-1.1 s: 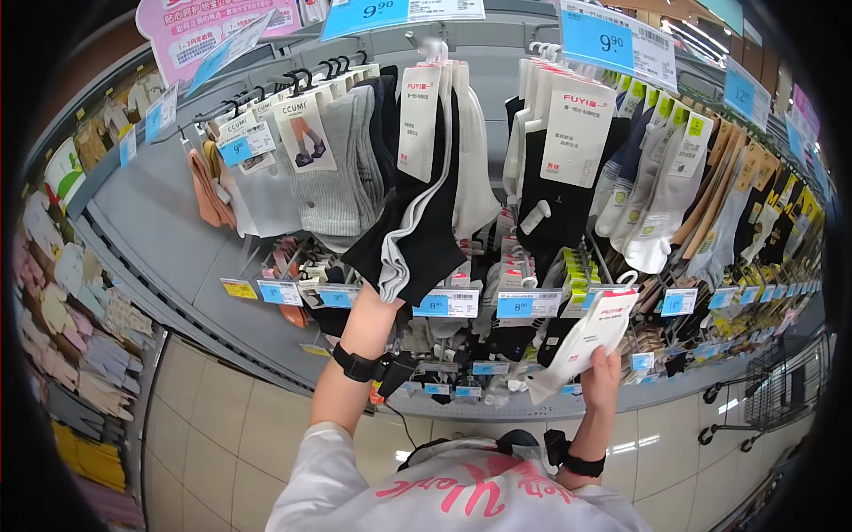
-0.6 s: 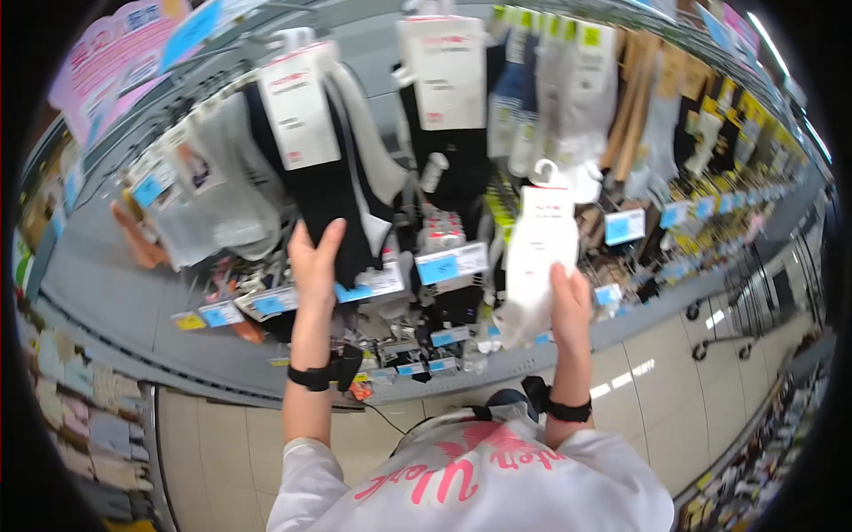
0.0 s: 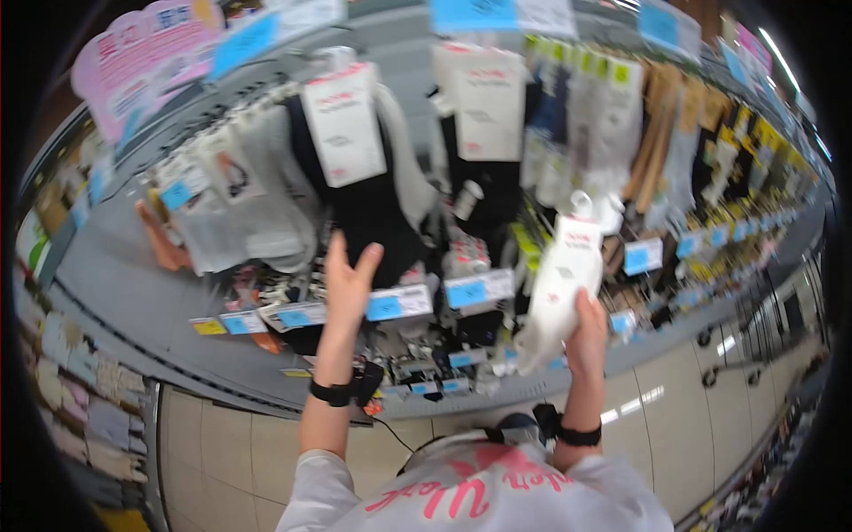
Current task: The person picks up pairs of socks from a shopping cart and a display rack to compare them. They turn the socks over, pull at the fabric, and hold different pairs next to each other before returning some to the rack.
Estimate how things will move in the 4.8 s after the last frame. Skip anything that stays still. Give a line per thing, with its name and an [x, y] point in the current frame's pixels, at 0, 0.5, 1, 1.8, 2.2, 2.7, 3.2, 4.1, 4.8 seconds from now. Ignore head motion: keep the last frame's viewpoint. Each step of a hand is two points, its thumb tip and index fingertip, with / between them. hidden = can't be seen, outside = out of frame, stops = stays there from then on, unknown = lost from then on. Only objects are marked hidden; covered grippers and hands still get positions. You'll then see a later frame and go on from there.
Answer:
white socks with FUYI label: [562, 290] [551, 295] [549, 297] [553, 302] [562, 299] [576, 281] [583, 235] [533, 222] [464, 211]
bunch of black and grey socks: [362, 180] [365, 182] [358, 184] [369, 177] [313, 207] [302, 218] [308, 217] [298, 217] [292, 220]
left hand: [377, 244]/[354, 219] [373, 254]/[362, 228] [341, 281]/[326, 231] [385, 213]/[380, 196] [305, 223]/[310, 238] [296, 231]/[297, 241] [308, 238]/[309, 247] [295, 240]/[294, 252] [280, 252]/[285, 258]
right hand: [580, 291]/[566, 280] [571, 292]/[557, 280] [570, 297]/[557, 284] [572, 300]/[556, 291] [587, 300]/[568, 285] [607, 280]/[577, 259] [616, 230]/[581, 211] [575, 207]/[532, 187] [505, 182]/[460, 173]

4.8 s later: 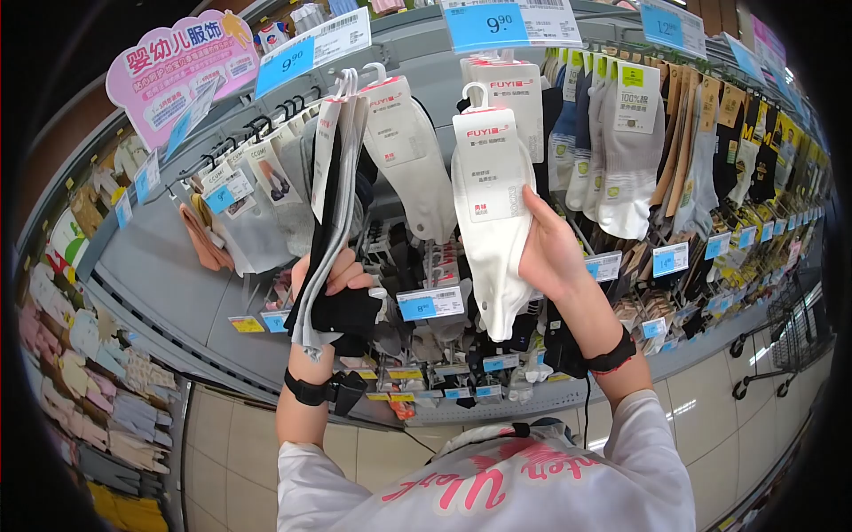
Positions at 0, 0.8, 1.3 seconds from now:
white socks with FUYI label: [494, 215] [444, 162] [401, 222]
bunch of black and grey socks: [333, 223] [384, 209] [375, 224]
left hand: [322, 251]/[326, 258] [378, 260]/[379, 223] [382, 244]/[376, 221]
right hand: [530, 187]/[489, 179] [477, 123]/[451, 123] [432, 193]/[417, 182]

